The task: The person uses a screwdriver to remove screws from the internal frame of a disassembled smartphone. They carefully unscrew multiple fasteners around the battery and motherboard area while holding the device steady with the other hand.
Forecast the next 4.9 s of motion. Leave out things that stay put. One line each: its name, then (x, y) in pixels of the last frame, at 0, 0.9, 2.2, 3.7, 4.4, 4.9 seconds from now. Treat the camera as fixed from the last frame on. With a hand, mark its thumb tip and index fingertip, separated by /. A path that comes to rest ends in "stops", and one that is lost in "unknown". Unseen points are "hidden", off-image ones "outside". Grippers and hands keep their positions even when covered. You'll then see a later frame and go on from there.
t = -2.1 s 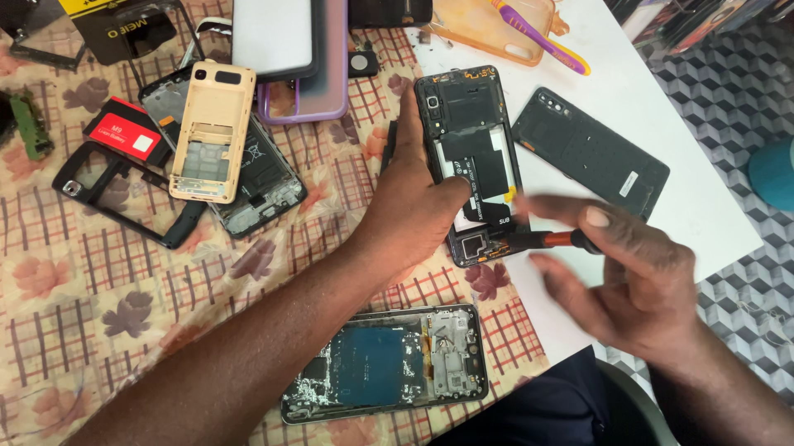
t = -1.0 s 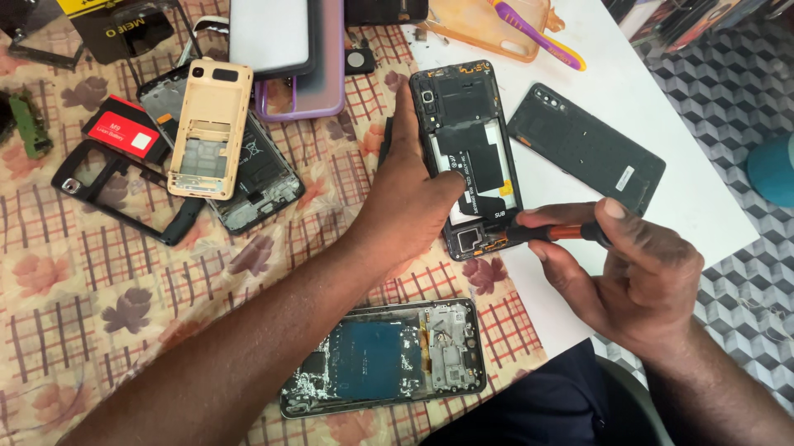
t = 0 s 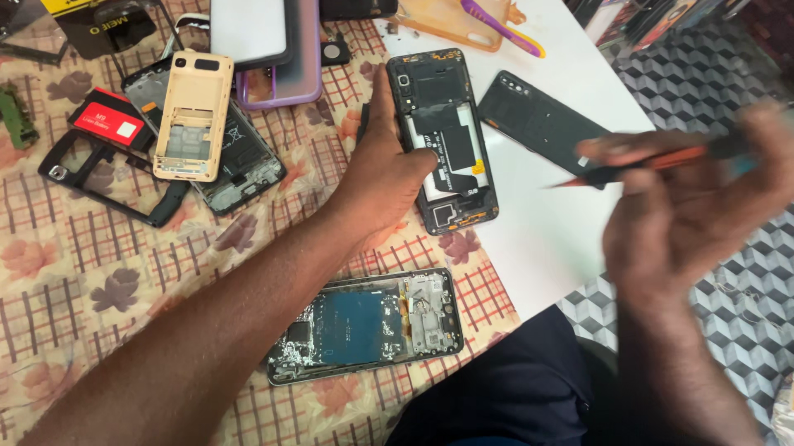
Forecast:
black and orange screwdriver: (664, 161) (570, 131) (507, 208) (498, 220) (451, 211) (450, 213)
left hand: (428, 162)/(379, 68) (434, 157)/(378, 68) (440, 153)/(375, 65) (444, 150)/(377, 66) (426, 99)/(377, 64) (419, 144)/(371, 75)
right hand: (641, 174)/(732, 136) (562, 147)/(560, 132) (510, 218)/(501, 200) (517, 225)/(502, 199) (461, 217)/(456, 199) (466, 223)/(455, 199)

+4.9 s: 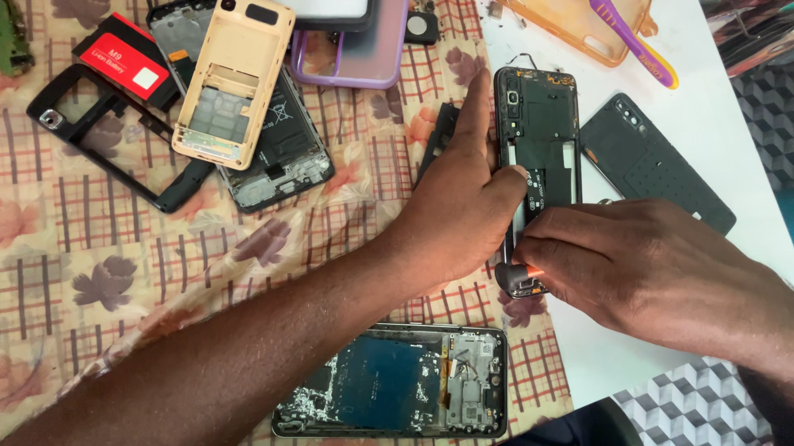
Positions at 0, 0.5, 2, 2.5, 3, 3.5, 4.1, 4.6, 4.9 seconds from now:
black and orange screwdriver: (526, 271) (525, 262) (726, 224) (658, 259) (634, 265) (628, 263) (605, 276) (584, 291) (589, 292)
left hand: (510, 181)/(465, 76) (501, 187)/(460, 92) (519, 179)/(472, 78) (546, 181)/(494, 71) (547, 182)/(491, 73) (546, 179)/(488, 69) (511, 193)/(481, 65) stops
right hand: (543, 288)/(536, 256) (536, 283)/(539, 254) (731, 256)/(681, 206) (616, 281)/(627, 235) (608, 298)/(604, 234) (600, 301)/(606, 231) (601, 295)/(619, 251) (654, 292)/(582, 279) (619, 305)/(571, 277)

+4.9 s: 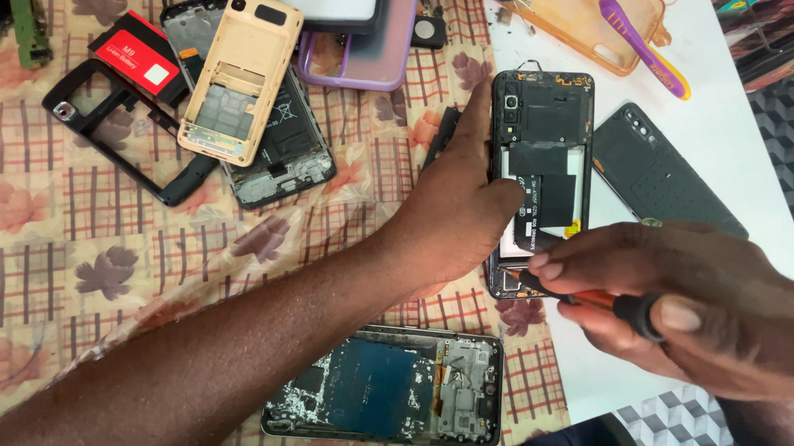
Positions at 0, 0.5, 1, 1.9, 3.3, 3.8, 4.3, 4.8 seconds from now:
black and orange screwdriver: (583, 296) (580, 298) (583, 294) (575, 301) (575, 285) (576, 284) (581, 302) (558, 290)
left hand: (512, 192)/(485, 71) (505, 194)/(496, 72) (525, 192)/(496, 67) (538, 184)/(510, 72) (537, 182)/(491, 76) (539, 185)/(500, 76) (540, 186)/(507, 80) (539, 185)/(511, 83)
right hand: (613, 310)/(567, 281) (652, 302)/(570, 280) (577, 315)/(582, 301) (577, 329)/(571, 292) (567, 330)/(600, 293) (635, 285)/(565, 271) (611, 317)/(559, 270) (628, 285)/(547, 267)

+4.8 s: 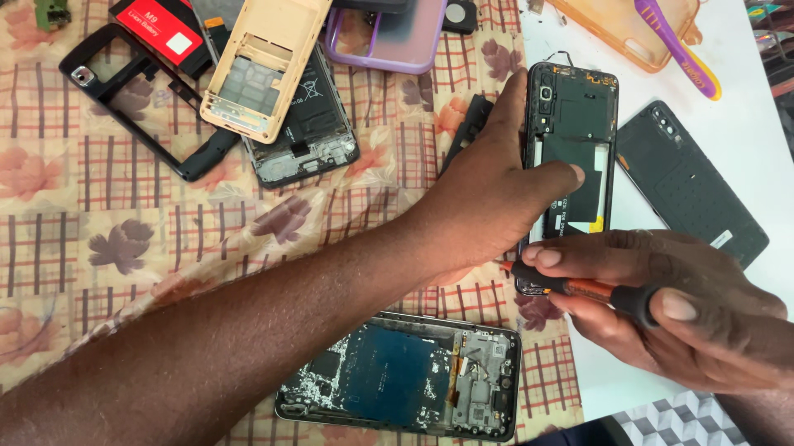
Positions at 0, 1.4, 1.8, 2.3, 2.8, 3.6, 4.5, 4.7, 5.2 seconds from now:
black and orange screwdriver: (578, 287) (582, 287) (597, 293) (582, 290) (596, 299) (580, 295) (663, 384) (516, 310) (491, 294)
black opened smartphone with white battery and yellow sticker: (567, 177) (566, 177) (567, 178) (567, 176) (567, 178) (569, 177) (559, 162) stops
left hand: (574, 178)/(548, 72) (574, 179)/(544, 73) (575, 178)/(546, 76) (573, 179)/(535, 73) (577, 177)/(550, 74) (576, 178)/(547, 74) (579, 132)/(553, 69) (541, 101)/(524, 63) (538, 90)/(515, 62)
right hand: (656, 286)/(566, 265) (630, 287)/(560, 264) (678, 286)/(570, 265) (645, 286)/(558, 267) (672, 294)/(574, 270) (640, 287)/(561, 270) (571, 346)/(565, 307) (531, 310)/(511, 273) (510, 299)/(506, 271)

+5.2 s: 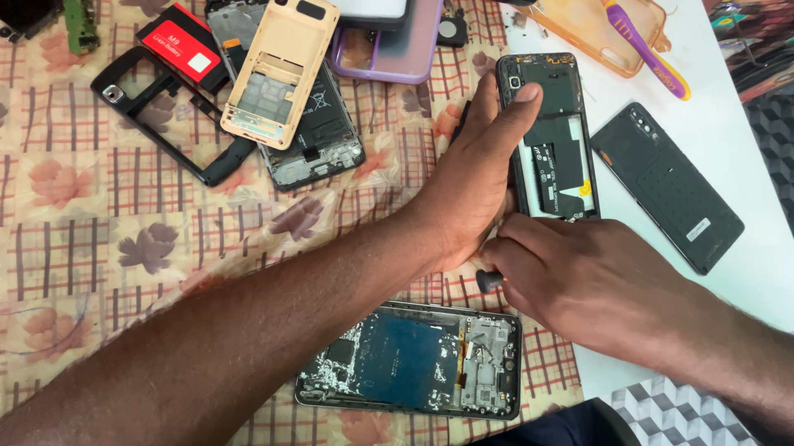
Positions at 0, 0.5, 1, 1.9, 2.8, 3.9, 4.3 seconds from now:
black and orange screwdriver: (495, 281) (583, 279) (665, 242) (620, 242) (611, 254) (621, 236) (608, 245)
left hand: (530, 88)/(507, 69) (554, 96)/(519, 67) (556, 109)/(530, 66) (566, 115)/(526, 62) (569, 123)/(521, 61) (572, 136)/(526, 65) (573, 137)/(523, 64)
right hand: (513, 285)/(508, 259) (591, 285)/(566, 260) (624, 248)/(622, 229) (606, 258)/(601, 235) (599, 270)/(596, 251) (594, 256)/(613, 251) (598, 263)/(609, 247)

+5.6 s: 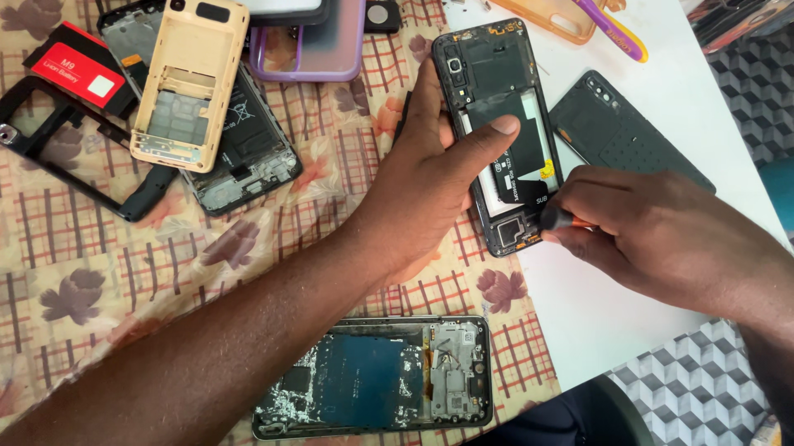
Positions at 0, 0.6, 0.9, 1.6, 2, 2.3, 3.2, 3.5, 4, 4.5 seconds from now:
black and orange screwdriver: (568, 221) (577, 212) (577, 214) (599, 212) (592, 238) (584, 227) (584, 235) (573, 235) (568, 236) (586, 228)
left hand: (513, 125)/(478, 45) (476, 167)/(422, 57) (475, 170)/(426, 49) (476, 165)/(420, 57) (477, 168)/(424, 53) (475, 173)/(426, 49) (479, 171)/(424, 54) (473, 170)/(420, 56) (481, 166)/(424, 51) (481, 166)/(424, 54)
right hand: (549, 246)/(570, 221) (554, 238)/(571, 222) (553, 239)/(574, 222) (570, 236)/(578, 222) (586, 251)/(590, 238) (576, 229)/(577, 221) (588, 247)/(571, 214) (585, 239)/(581, 204) (587, 227)/(568, 197) (590, 236)/(576, 205)

